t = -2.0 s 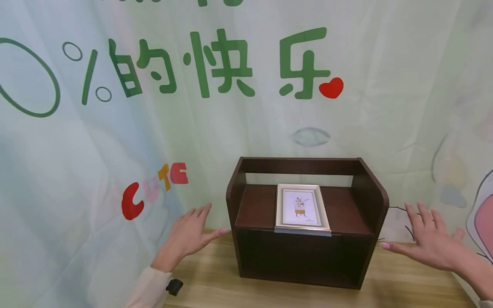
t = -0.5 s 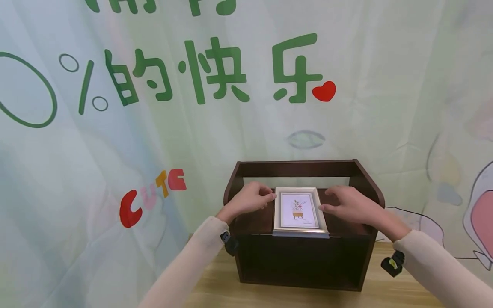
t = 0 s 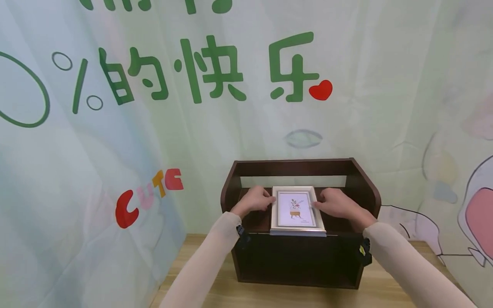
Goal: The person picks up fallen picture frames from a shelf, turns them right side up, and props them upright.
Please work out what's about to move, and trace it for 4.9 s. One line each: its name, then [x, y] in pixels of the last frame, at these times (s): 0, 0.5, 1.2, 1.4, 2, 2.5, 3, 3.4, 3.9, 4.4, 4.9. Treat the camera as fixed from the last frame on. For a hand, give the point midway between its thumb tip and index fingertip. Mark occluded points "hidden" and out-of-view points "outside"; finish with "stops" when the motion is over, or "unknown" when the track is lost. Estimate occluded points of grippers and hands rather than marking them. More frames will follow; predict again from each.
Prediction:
silver picture frame with plant print: [295, 209] [295, 207] [295, 191] [294, 189] [292, 187] [291, 186] [291, 189] stops
left hand: [264, 202] [266, 198] [262, 179] [262, 178] [259, 180] [258, 179] [260, 176] [265, 176] [270, 175] [272, 175] [265, 165]
right hand: [305, 204] [302, 201] [307, 179] [307, 177] [306, 178] [306, 183] [299, 193] [290, 200] [283, 202] stops

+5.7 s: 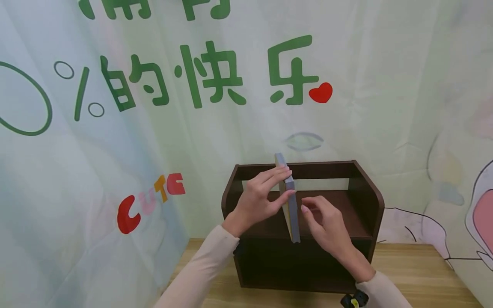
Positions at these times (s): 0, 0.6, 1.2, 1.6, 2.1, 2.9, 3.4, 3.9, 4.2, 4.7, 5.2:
silver picture frame with plant print: [288, 196] [288, 197] [299, 196] [306, 196] [310, 197] [311, 196] [310, 196] [309, 196] [309, 196] [307, 196] [305, 196]
left hand: [283, 184] [284, 183] [300, 180] [312, 182] [319, 184] [319, 182] [289, 171] [287, 177] [287, 179] [282, 181] [274, 183]
right hand: [291, 206] [284, 202] [301, 200] [308, 202] [311, 205] [313, 207] [311, 208] [303, 207] [303, 206] [309, 204] [315, 199]

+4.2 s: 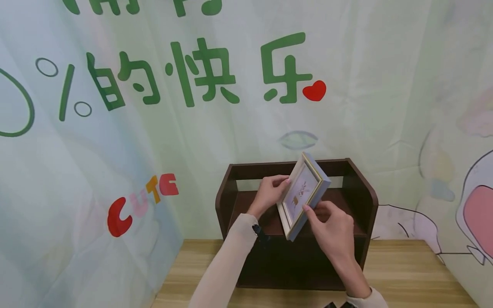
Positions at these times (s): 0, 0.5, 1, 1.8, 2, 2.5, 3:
silver picture frame with plant print: [303, 195] [302, 195] [299, 195] [293, 194] stops
left hand: [282, 178] [276, 181] [269, 183] [259, 191] stops
right hand: [298, 206] [304, 203] [310, 198] [308, 186] stops

